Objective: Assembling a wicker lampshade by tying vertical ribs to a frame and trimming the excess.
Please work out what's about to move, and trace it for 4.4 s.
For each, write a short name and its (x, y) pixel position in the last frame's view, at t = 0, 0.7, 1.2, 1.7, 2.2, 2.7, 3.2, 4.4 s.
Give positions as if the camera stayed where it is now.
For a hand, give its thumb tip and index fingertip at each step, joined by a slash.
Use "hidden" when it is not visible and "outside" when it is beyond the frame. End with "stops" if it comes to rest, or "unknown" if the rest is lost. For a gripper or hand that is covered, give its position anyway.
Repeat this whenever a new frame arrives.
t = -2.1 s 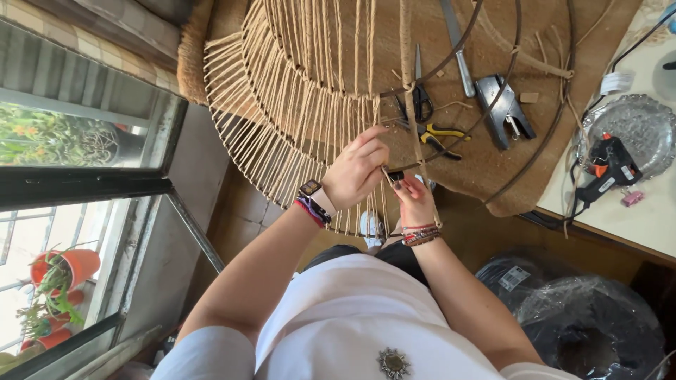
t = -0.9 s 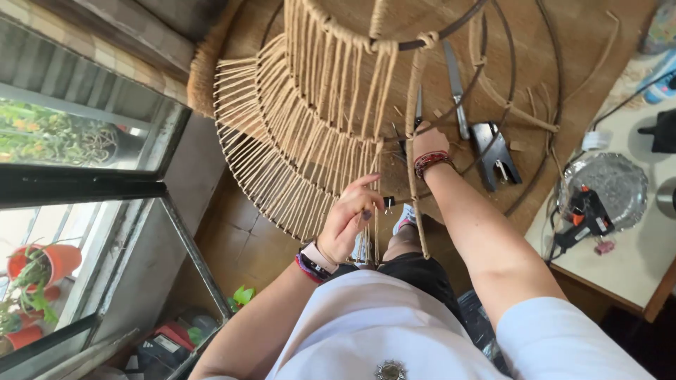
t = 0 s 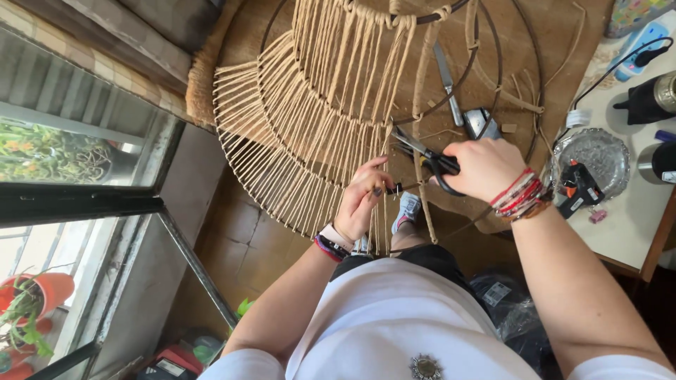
black-handled scissors: (428, 155) (405, 146) (457, 193) (565, 249) outside outside outside (496, 130)
short piece of brown paper cord: (386, 164) (385, 166) (401, 177) (497, 205) (621, 214) (660, 239) (674, 231) (468, 143)
left hand: (380, 188)/(379, 201) (380, 188)/(381, 201) (396, 226)/(401, 236) (497, 216)/(514, 210) (623, 219)/(593, 193) (675, 236)/outside outside (481, 162)/(487, 131)
right hand: (442, 180)/(444, 156) (410, 159)/(425, 147) (460, 219)/(467, 212) (529, 273)/(535, 250) (643, 274)/(628, 246) outside/(654, 241) outside (516, 157)/(506, 136)

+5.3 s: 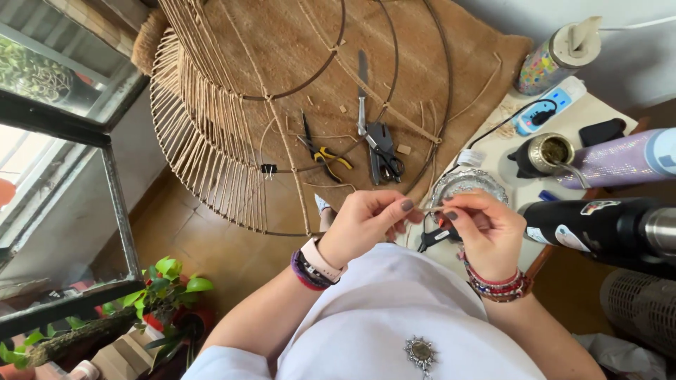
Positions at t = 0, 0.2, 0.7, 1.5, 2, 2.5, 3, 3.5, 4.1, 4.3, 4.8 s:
short piece of brown paper cord: (431, 210) (434, 224) (449, 234) (455, 240) (452, 227) (437, 226) (432, 233) (436, 240) (437, 217) (436, 215) (431, 205)
left hand: (413, 200)/(419, 215) (418, 220)/(419, 230) (431, 228)/(432, 227) (446, 246)/(442, 244) (437, 226)/(432, 222) (437, 228)/(439, 224) (439, 238)/(436, 236) (435, 247)/(433, 244) (442, 228)/(430, 222) (432, 223)/(429, 220) (426, 219)/(422, 217)
right hand: (452, 207)/(452, 201) (454, 223)/(455, 219) (468, 235)/(469, 235) (479, 228)/(468, 259) (455, 233)/(458, 225) (450, 221)/(447, 231) (444, 224)/(448, 243) (436, 231)/(439, 245) (444, 218)/(442, 219) (446, 216)/(442, 217) (448, 209)/(451, 208)

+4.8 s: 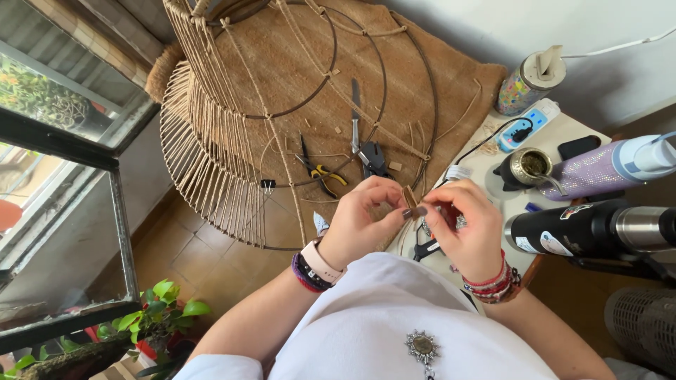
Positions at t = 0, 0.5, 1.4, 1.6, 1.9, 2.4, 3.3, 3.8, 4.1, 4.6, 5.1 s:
short piece of brown paper cord: (410, 198) (406, 209) (405, 212) (405, 217) (401, 215) (401, 215) (400, 209) (391, 220) (396, 220) (402, 227) (395, 214)
left hand: (406, 211)/(403, 210) (416, 228)/(407, 204) (394, 208)/(397, 214) (390, 214)/(390, 227) (386, 214)/(384, 223) (395, 224)/(387, 233) (396, 225)/(396, 241) (394, 235)/(391, 245) (402, 235)/(399, 245) (396, 220)/(395, 231) (400, 219)/(396, 234)
right hand: (425, 200)/(428, 200) (415, 213)/(416, 215) (412, 204)/(417, 203) (415, 205)/(418, 208) (413, 202)/(411, 205) (408, 202)/(408, 204) (389, 211)/(394, 202) (395, 204)/(395, 209) (399, 203)/(400, 210) (398, 211)/(403, 216) (391, 198)/(391, 203)

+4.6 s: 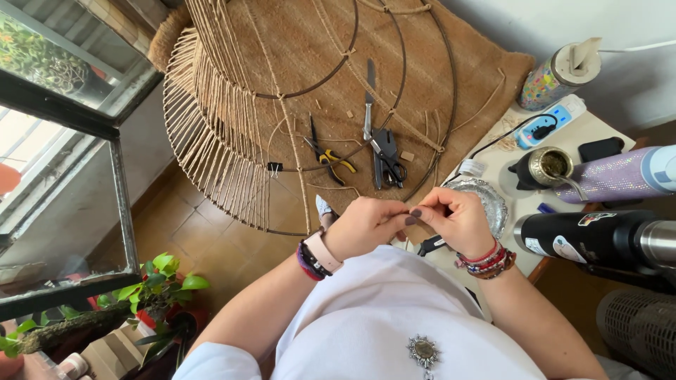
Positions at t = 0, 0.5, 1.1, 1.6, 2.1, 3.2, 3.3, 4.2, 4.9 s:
black-handled scissors: (384, 158) (384, 158) (384, 158) (380, 151) (411, 180) (430, 217) (428, 217) (421, 212) (415, 174)
short piece of brown paper cord: (417, 226) (411, 212) (396, 206) (377, 153) (381, 155) (409, 185) (409, 185) (404, 191) (383, 206)
left hand: (412, 219)/(410, 230) (416, 217)/(410, 233) (390, 202)/(379, 217) (372, 155)/(367, 158) (381, 160)/(385, 146) (411, 197)/(411, 164) (411, 197)/(410, 165) (407, 204)/(408, 172) (380, 216)/(375, 154)
right hand: (414, 208)/(418, 214) (408, 194)/(407, 199) (393, 193)/(392, 197) (400, 175)/(397, 163) (417, 206)/(415, 185) (410, 245)/(415, 220) (409, 247)/(414, 221) (403, 234)/(406, 216) (389, 202)/(396, 172)

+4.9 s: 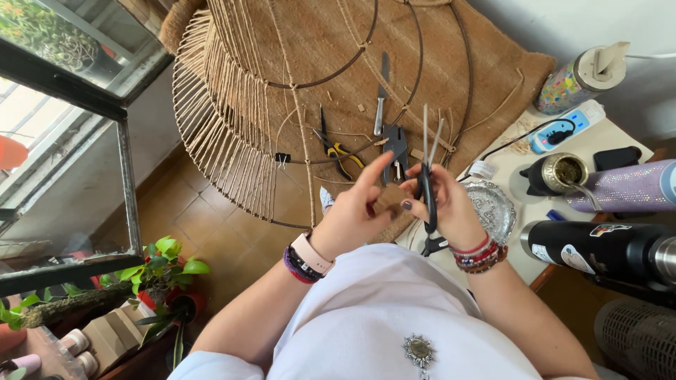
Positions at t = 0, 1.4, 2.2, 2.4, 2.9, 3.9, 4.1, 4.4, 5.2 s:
black-handled scissors: (427, 175) (484, 192) (445, 206) (429, 216) (427, 212) (422, 206) (417, 201) (401, 179) (458, 228)
short piece of brown paper cord: (393, 206) (424, 189) (421, 184) (418, 181) (415, 181) (408, 182) (401, 178) (379, 163) (427, 198)
left hand: (389, 216)/(388, 153) (415, 201)/(415, 173) (415, 197)/(411, 168) (412, 193)/(410, 164) (414, 193)/(409, 165) (408, 197)/(405, 170) (401, 194)/(397, 166) (377, 184)/(373, 150) (405, 222)/(429, 191)
right hand: (399, 203)/(408, 172) (441, 204)/(456, 193) (425, 236)/(423, 204) (407, 238)/(411, 213) (405, 236)/(412, 217) (402, 223)/(406, 217) (396, 219)/(401, 213) (388, 197)/(389, 197) (466, 270)/(458, 241)

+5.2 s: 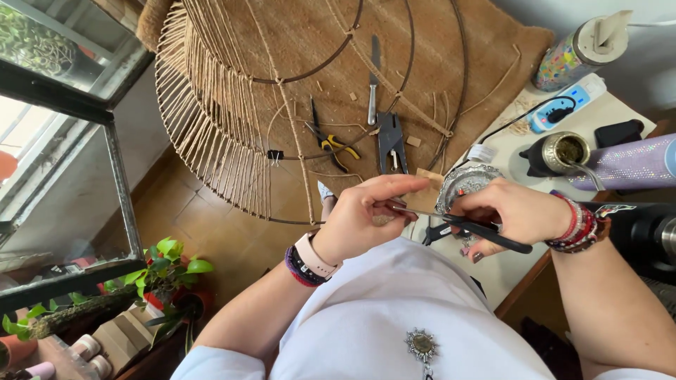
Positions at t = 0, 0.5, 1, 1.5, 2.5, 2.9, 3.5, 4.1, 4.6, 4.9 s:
black-handled scissors: (456, 221) (459, 222) (483, 223) (479, 221) (473, 217) (486, 191) (493, 187) (470, 208) (470, 210) (462, 207)
short piece of brown paper cord: (423, 193) (429, 198) (413, 188) (434, 208) (435, 208) (420, 155) (429, 150) (444, 196) (447, 199) (437, 199)
left hand: (401, 218)/(425, 186) (414, 223)/(432, 191) (390, 212)/(415, 181) (410, 224)/(436, 197) (411, 221)/(436, 199) (406, 166)/(418, 145) (431, 156)/(432, 138) (427, 198)/(434, 143) (430, 204)/(437, 143) (421, 201)/(428, 145)
right hand: (466, 262)/(458, 232) (469, 258)/(462, 229) (500, 265)/(488, 241) (493, 261)/(485, 235) (481, 255)/(470, 228) (485, 219)/(492, 214) (493, 221)/(496, 206) (478, 253)/(474, 224) (478, 255)/(474, 225) (469, 245)/(464, 220)

